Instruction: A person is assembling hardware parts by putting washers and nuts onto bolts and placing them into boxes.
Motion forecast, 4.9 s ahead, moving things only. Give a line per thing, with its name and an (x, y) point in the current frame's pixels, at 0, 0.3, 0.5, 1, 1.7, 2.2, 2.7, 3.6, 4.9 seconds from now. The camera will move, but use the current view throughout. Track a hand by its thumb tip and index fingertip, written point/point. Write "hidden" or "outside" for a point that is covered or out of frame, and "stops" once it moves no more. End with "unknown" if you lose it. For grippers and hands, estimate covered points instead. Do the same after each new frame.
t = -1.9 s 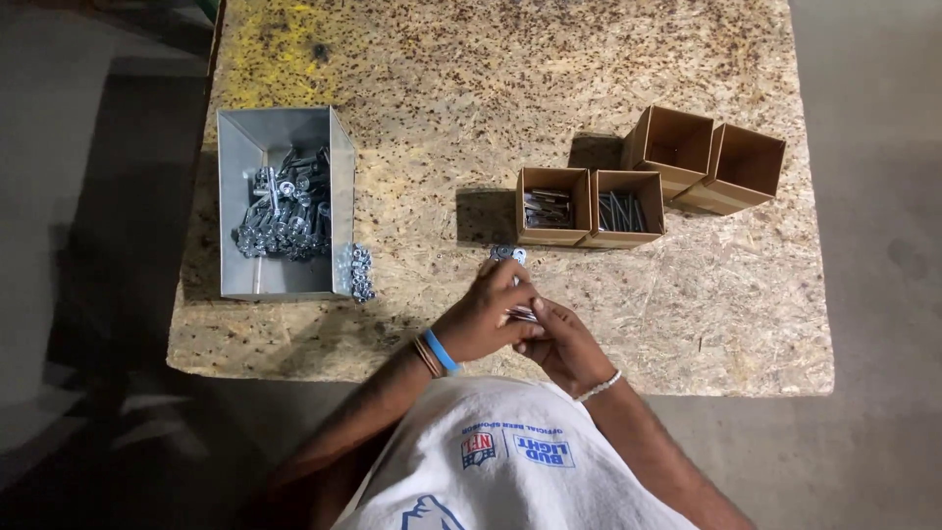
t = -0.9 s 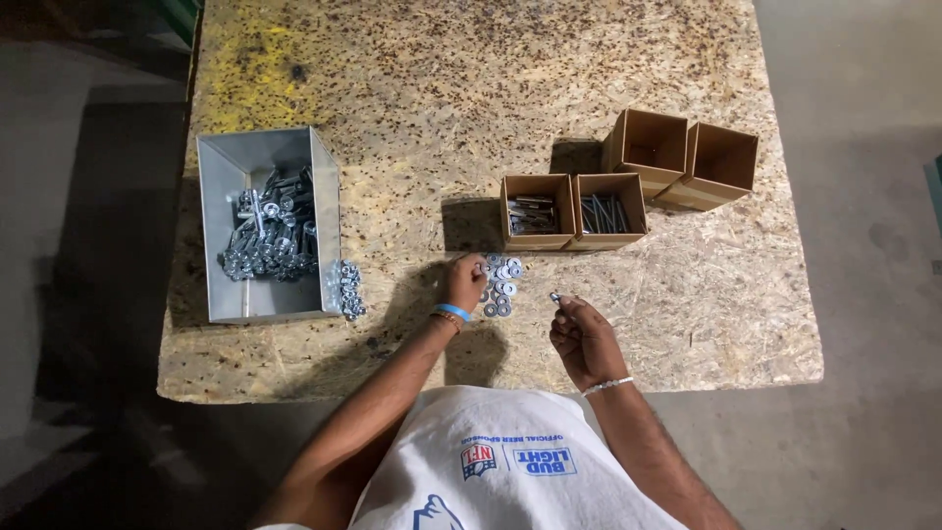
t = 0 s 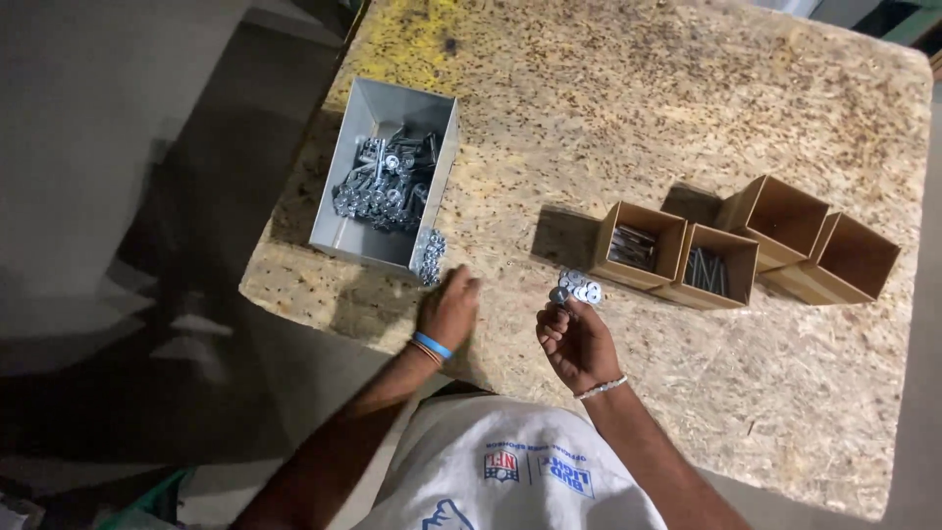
steel anchor bolt: (561, 300) (566, 306) (566, 309) (608, 323) (609, 315) (608, 317) (547, 331) hidden hidden
flat steel washer: (559, 296) (563, 301) (564, 304) (580, 314) hidden hidden hidden hidden hidden
left hand: (478, 293)/(481, 286) (444, 279)/(443, 282) (469, 286)/(470, 285) (568, 316)/(582, 300) (567, 308)/(591, 296) (559, 298)/(567, 297) (529, 322)/(530, 317) (382, 190)/(366, 188) (635, 243)/(639, 243)
right hand: (564, 301)/(562, 309) (573, 305)/(567, 309) (578, 307)/(574, 311) (589, 317)/(591, 316) (592, 310)/(591, 312) (585, 309)/(588, 312) (545, 319)/(542, 331) (725, 272)/(730, 277) (814, 298)/(808, 293)

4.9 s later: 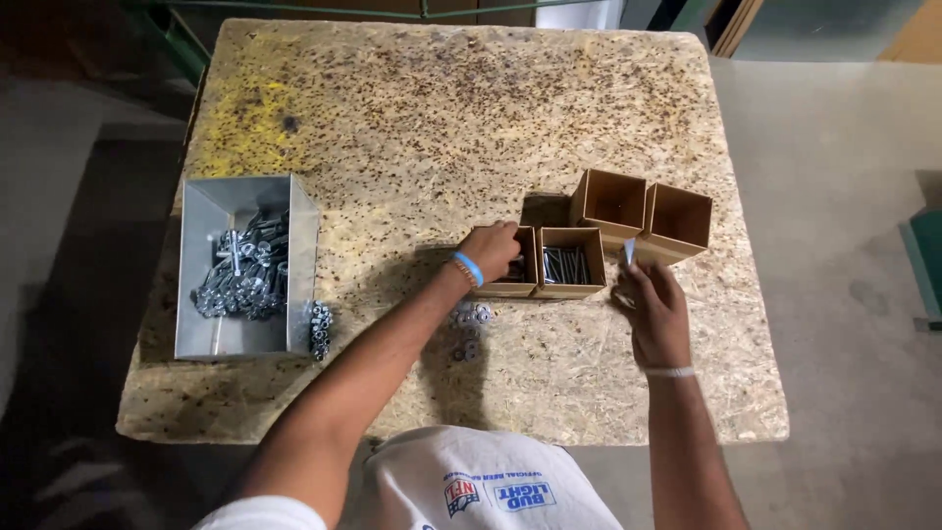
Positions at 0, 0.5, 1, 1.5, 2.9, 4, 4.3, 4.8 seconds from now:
steel anchor bolt: (630, 255) (548, 325) (489, 355) (543, 351) (458, 347) (469, 349) stops
metal anchor sleeve: hidden (475, 327) (482, 356) (548, 356) hidden hidden hidden hidden
left hand: (502, 256)/(506, 255) (488, 330)/(490, 318) (502, 367)/(496, 346) (450, 344)/(441, 334) (320, 361)/(316, 364) (431, 364)/(435, 352) (436, 365)/(439, 346) (418, 359)/(436, 342)
right hand: (627, 267)/(625, 263) (542, 328)/(545, 324) (507, 337)/(488, 343) (541, 341)/(547, 351) (464, 342)/(463, 349) (458, 350)/(455, 350) (459, 345)/(458, 349) (456, 342)/(458, 343)

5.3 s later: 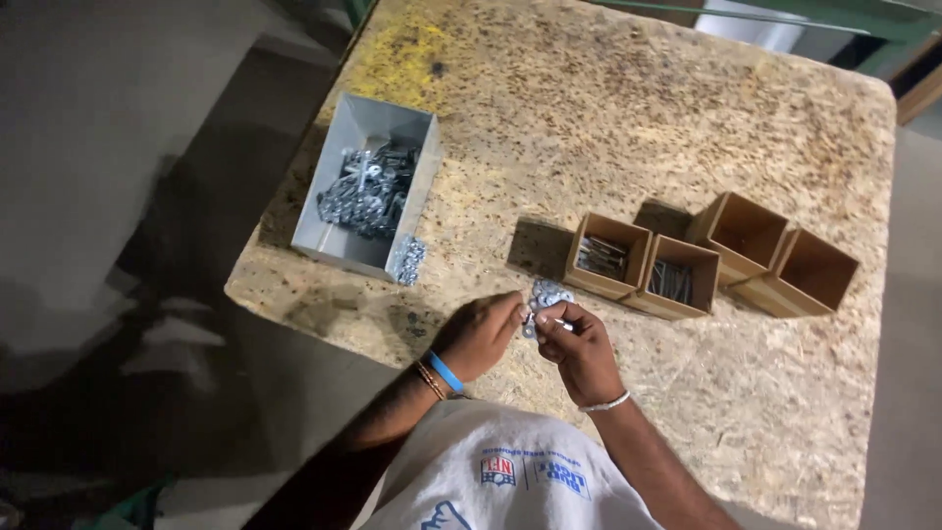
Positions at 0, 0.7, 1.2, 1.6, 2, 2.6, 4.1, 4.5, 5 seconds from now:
steel anchor bolt: (552, 321) (379, 226) hidden hidden hidden hidden hidden hidden hidden
steel anchor bolt: hidden hidden hidden hidden hidden hidden (593, 304) (616, 314) (642, 335)
metal anchor sleeve: hidden hidden hidden hidden hidden hidden (567, 297) (622, 319) (645, 342)
left hand: (523, 309)/(520, 319) (405, 230)/(398, 223) (386, 199)/(392, 203) (499, 243)/(509, 250) (594, 269)/(605, 267) (606, 278)/(607, 278) (587, 308)/(588, 292) (561, 293)/(555, 283) (544, 303)/(538, 298)
right hand: (538, 317)/(537, 320) (500, 290)/(499, 291) (713, 289)/(724, 274) (672, 274)/(669, 276) (668, 274)/(666, 279) (668, 273)/(666, 279) (609, 304)/(604, 296) (614, 309)/(611, 307) (642, 323)/(638, 326)

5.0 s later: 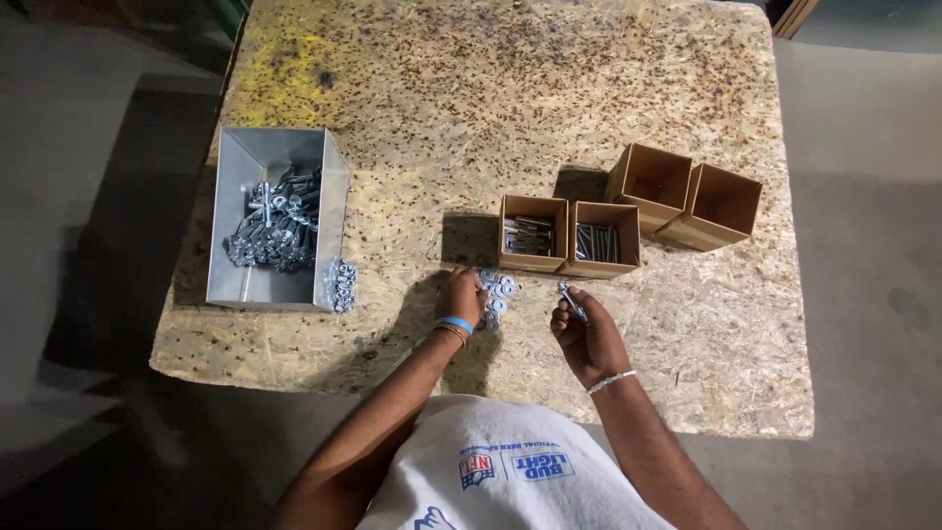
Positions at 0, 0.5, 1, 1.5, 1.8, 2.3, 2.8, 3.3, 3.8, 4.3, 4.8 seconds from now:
steel anchor bolt: (573, 303) (571, 309) (548, 309) (496, 301) (485, 298) (500, 295) (498, 297) (494, 295) stops
metal anchor sleeve: (577, 309) (575, 313) (554, 314) (501, 305) (492, 302) hidden hidden hidden hidden hidden hidden
flat steel washer: hidden hidden (479, 286) (480, 296) (476, 291) (497, 293) (494, 296) (488, 294) (485, 293) hidden hidden
left hand: (485, 290)/(478, 288) (498, 290)/(492, 281) (490, 291)/(488, 280) (474, 298)/(480, 292) (440, 301)/(439, 289) (365, 263)/(365, 267) (458, 289)/(456, 272) (482, 302)/(477, 285) (476, 306)/(482, 288) (466, 290)/(477, 285) (466, 285)/(461, 290)
right hand: (570, 292)/(567, 295) (568, 299)/(569, 305) (548, 302)/(548, 308) (493, 293)/(493, 302) (484, 290)/(482, 303) (506, 293)/(504, 298) (506, 294)/(503, 299) (496, 293)/(493, 300) (498, 289)/(495, 295) (495, 289)/(494, 294) (487, 292)/(488, 294)

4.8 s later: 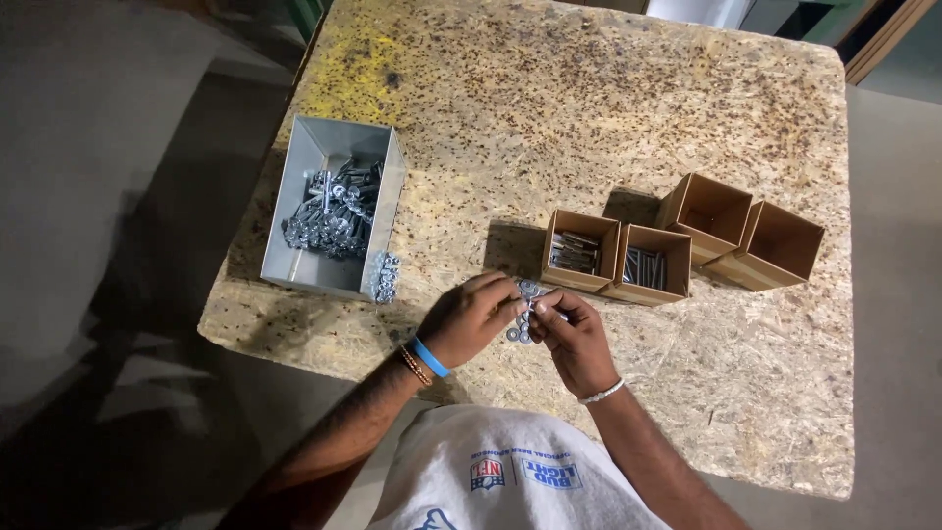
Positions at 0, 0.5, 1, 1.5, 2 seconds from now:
steel anchor bolt: (542, 309) (500, 317) (348, 179) hidden hidden
left hand: (521, 298)/(514, 303) (487, 313)/(487, 320) (352, 190)/(347, 195) (391, 196)/(389, 198) (578, 263)/(575, 254)
right hand: (536, 307)/(537, 309) (509, 315)/(509, 326) (547, 277)/(537, 274) (670, 256)/(677, 248) (644, 265)/(644, 271)

